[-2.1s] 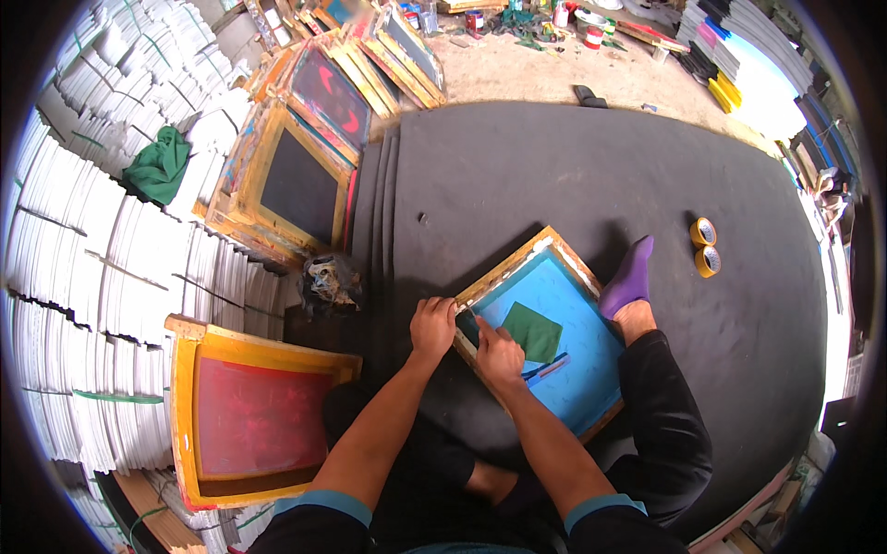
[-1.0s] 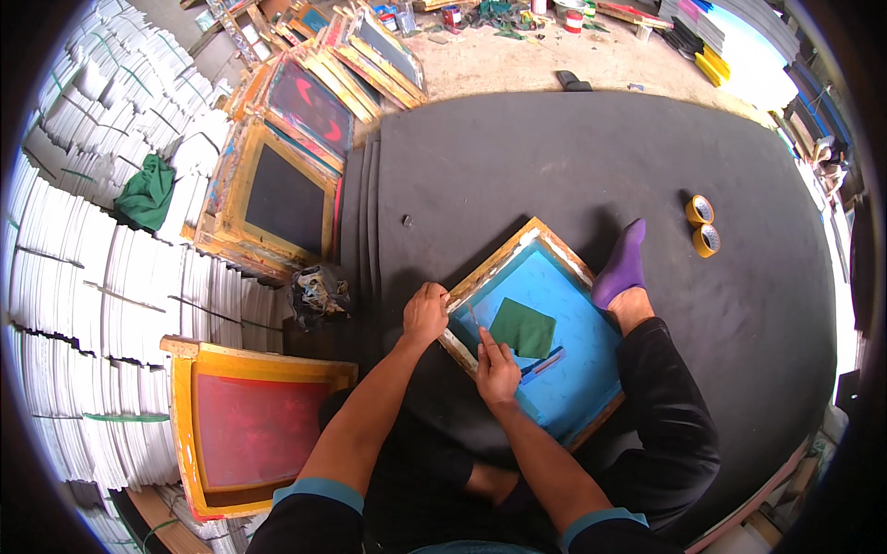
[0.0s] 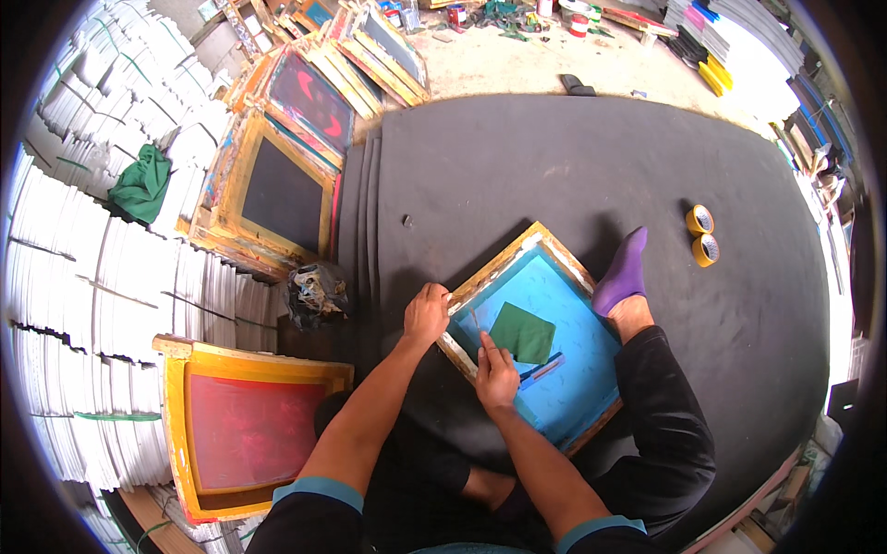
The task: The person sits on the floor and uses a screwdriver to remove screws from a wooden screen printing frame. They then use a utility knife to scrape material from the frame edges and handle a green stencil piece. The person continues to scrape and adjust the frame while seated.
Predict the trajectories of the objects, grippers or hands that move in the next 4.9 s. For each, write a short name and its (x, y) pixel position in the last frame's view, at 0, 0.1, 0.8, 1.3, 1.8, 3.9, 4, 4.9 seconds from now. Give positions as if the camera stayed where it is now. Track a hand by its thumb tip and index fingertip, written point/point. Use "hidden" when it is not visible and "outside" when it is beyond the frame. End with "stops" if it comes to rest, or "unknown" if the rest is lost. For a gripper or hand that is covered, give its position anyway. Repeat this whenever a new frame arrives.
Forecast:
red-handled screwdriver: (480, 328) (481, 328) (479, 326) (482, 325) (486, 277) (600, 216) (609, 215) (527, 342)
long strip of brown tape: hidden hidden hidden (465, 276) (468, 275) (591, 241) (596, 237) (504, 331)
left hand: (448, 294)/(443, 294) (449, 292)/(443, 293) (453, 296)/(451, 292) (458, 255)/(452, 259) (466, 261)/(462, 267) (473, 294)/(461, 291) (472, 295)/(460, 292) (445, 304)/(442, 303)
right hand: (483, 352)/(485, 333) (484, 351)/(486, 332) (481, 350)/(484, 332) (484, 352)/(488, 332) (479, 288)/(490, 281) (589, 227)/(594, 237) (599, 224)/(602, 235) (504, 343)/(503, 351)

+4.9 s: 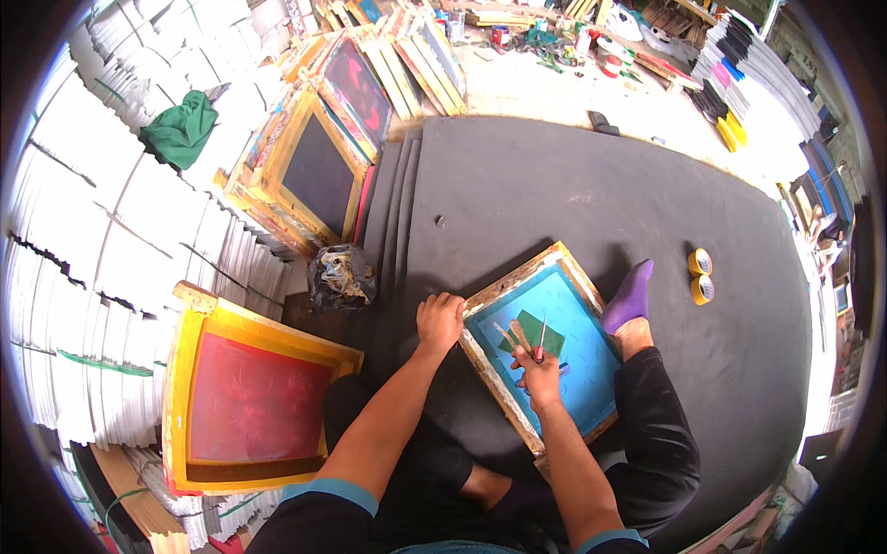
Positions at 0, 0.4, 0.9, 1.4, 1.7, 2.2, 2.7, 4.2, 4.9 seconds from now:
red-handled screwdriver: (539, 349) (505, 332) (459, 300) (447, 317) (399, 298) (363, 286) (378, 282) (479, 325) (470, 319)
black plastic bag of scraps: (341, 277) (341, 277) (341, 277) (341, 277) (343, 266) (334, 261) (343, 270) (334, 281) (334, 281)
long strip of brown tape: (518, 337) (480, 324) (368, 291) (368, 294) (358, 287) (341, 276) hidden (354, 313) (354, 313)
left hand: (464, 305)/(461, 304) (482, 329)/(474, 333) (331, 292)/(330, 295) (342, 264)/(340, 262) (341, 264)/(348, 262) (322, 266)/(340, 264) (344, 263)/(367, 271) (447, 314)/(449, 310) (446, 314)/(445, 308)
right hand: (518, 347)/(515, 355) (482, 333)/(484, 343) (429, 303)/(436, 293) (422, 322)/(428, 313) (383, 309)/(393, 294) (353, 283)/(356, 284) (361, 286)/(370, 284) (493, 346)/(484, 327) (484, 339)/(476, 321)

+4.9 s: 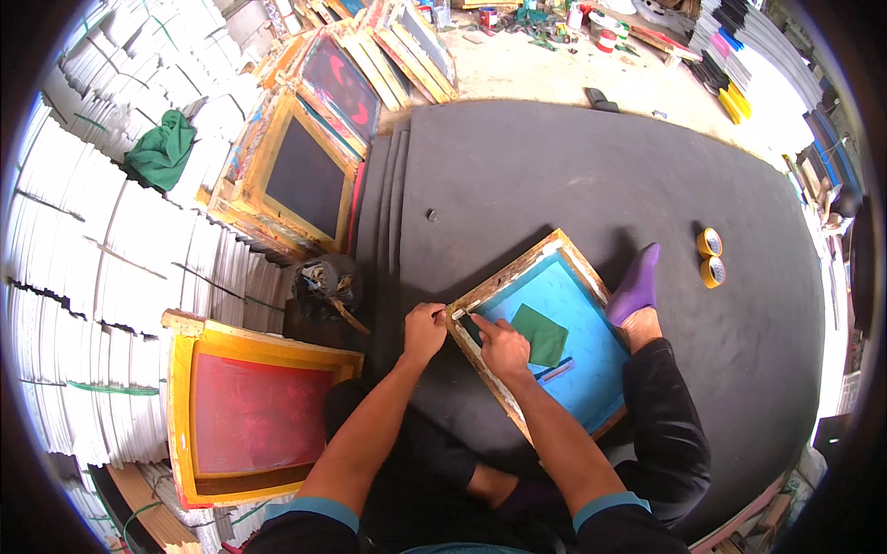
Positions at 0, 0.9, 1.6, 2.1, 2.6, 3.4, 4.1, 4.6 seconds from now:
red-handled screwdriver: (470, 316) (503, 332) (500, 338) (505, 338) (501, 335) (539, 338) (541, 329) (541, 329)
left hand: (445, 311)/(444, 305) (456, 303)/(450, 302) (452, 296)/(446, 299) (452, 294)/(445, 300) (441, 301)/(437, 307) (447, 314)/(435, 312) (442, 296)/(437, 297) (443, 301)/(439, 305)
right hand: (485, 336)/(476, 317) (510, 353)/(508, 333) (498, 363)/(502, 343) (502, 361)/(506, 341) (497, 360)/(500, 340) (542, 350)/(546, 335) (537, 370)/(558, 361) (542, 373)/(542, 371)

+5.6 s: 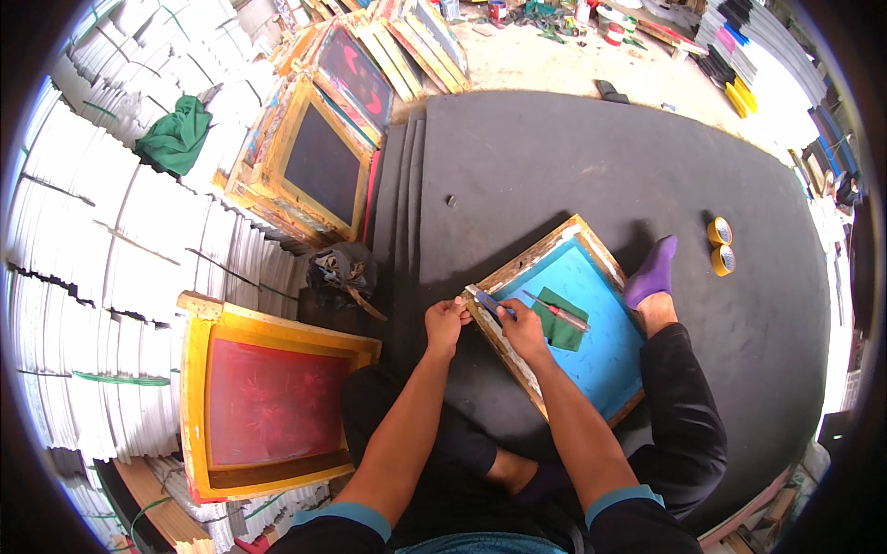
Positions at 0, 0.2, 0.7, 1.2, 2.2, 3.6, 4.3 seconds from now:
blue utility knife: (491, 305) (489, 303) (483, 304) (509, 315) (500, 313) (497, 326) (518, 325)
left hand: (459, 295)/(463, 304) (458, 297)/(462, 306) (457, 300)/(462, 308) (451, 291)/(450, 305) (437, 300)/(450, 315) (349, 264)/(341, 270) (462, 304)/(463, 294)
right hand: (499, 309)/(500, 307) (501, 307)/(503, 310) (497, 308)/(501, 308) (511, 320)/(514, 317) (506, 321)/(510, 314) (498, 337)/(502, 335) (523, 342)/(526, 338)

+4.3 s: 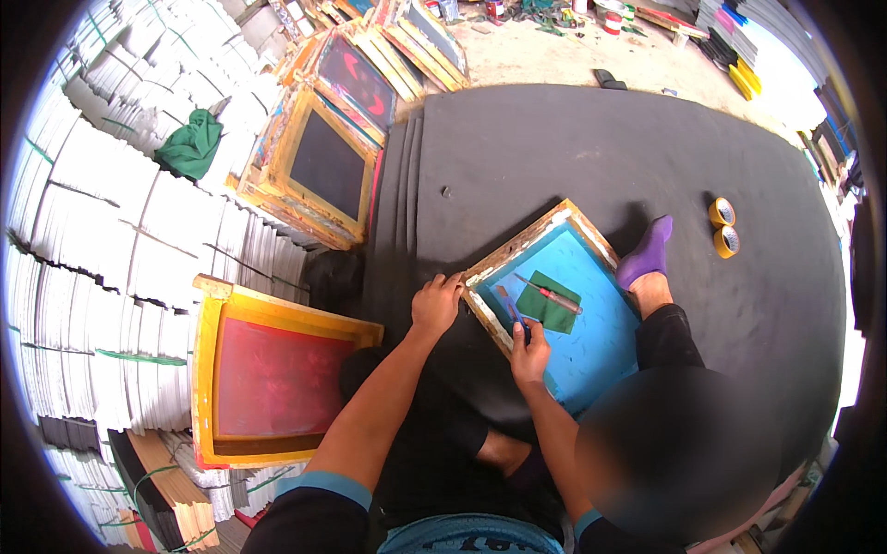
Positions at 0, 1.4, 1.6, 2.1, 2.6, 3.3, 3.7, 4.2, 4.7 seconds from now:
blue utility knife: (511, 307) (509, 308) (511, 310) (449, 312) (455, 330) (444, 314) stops
black plastic bag of scraps: (333, 274) (333, 274) (333, 274) (333, 274) (336, 273) (332, 234) (377, 203) (389, 216) (396, 213)
left hand: (459, 289)/(460, 279) (499, 324)/(494, 323) (455, 305)/(456, 309) (354, 268)/(348, 272) (340, 279)/(327, 295) (362, 246)/(358, 235) (420, 251)/(421, 241) (399, 245)/(390, 246) (392, 240)/(390, 242)
right hand: (517, 324)/(522, 321) (515, 322)/(520, 317) (512, 323)/(517, 318) (457, 319)/(466, 323) (456, 337)/(466, 326) (444, 315)/(455, 293) (434, 250)/(429, 234) (416, 245)/(405, 231) (422, 250)/(426, 244)

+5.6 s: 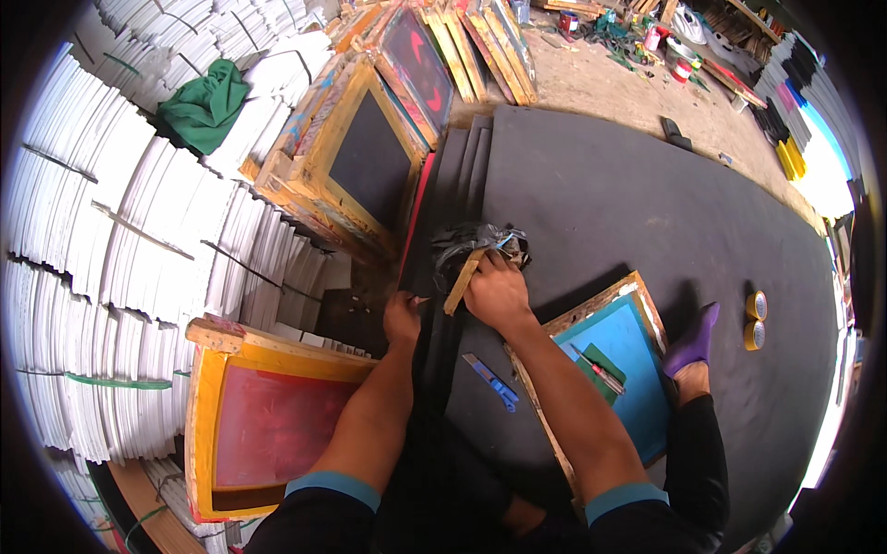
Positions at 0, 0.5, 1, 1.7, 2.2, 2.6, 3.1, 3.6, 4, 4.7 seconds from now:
wooden frame with blue mesh: (610, 377) (610, 377) (610, 377) (610, 377) (610, 377) (610, 377) (610, 377) (610, 377) (602, 385) (618, 416)
blue utility knife: (492, 382) (492, 382) (492, 382) (492, 382) (492, 382) (492, 382) (492, 382) (492, 382) (491, 373) (557, 438)
black plastic bag of scraps: (480, 255) (483, 258) (485, 258) (483, 263) (447, 255) (415, 259) (400, 226) (397, 237) stops
left hand: (415, 298)/(412, 296) (411, 292)/(406, 293) (421, 296)/(415, 287) (411, 289)/(410, 289) (440, 268)/(433, 262) (390, 259)/(387, 258) (388, 239)/(376, 243) (488, 326)/(468, 320) (504, 364)/(487, 366) (562, 427)/(557, 419)
right hand: (469, 280)/(470, 268) (513, 272)/(530, 254) (508, 275)/(525, 256) (510, 287)/(537, 258) (499, 277)/(515, 242) (450, 235)/(455, 212) (478, 297)/(485, 273) (536, 378)/(547, 366) (542, 430)/(562, 409) (561, 426)/(573, 412)

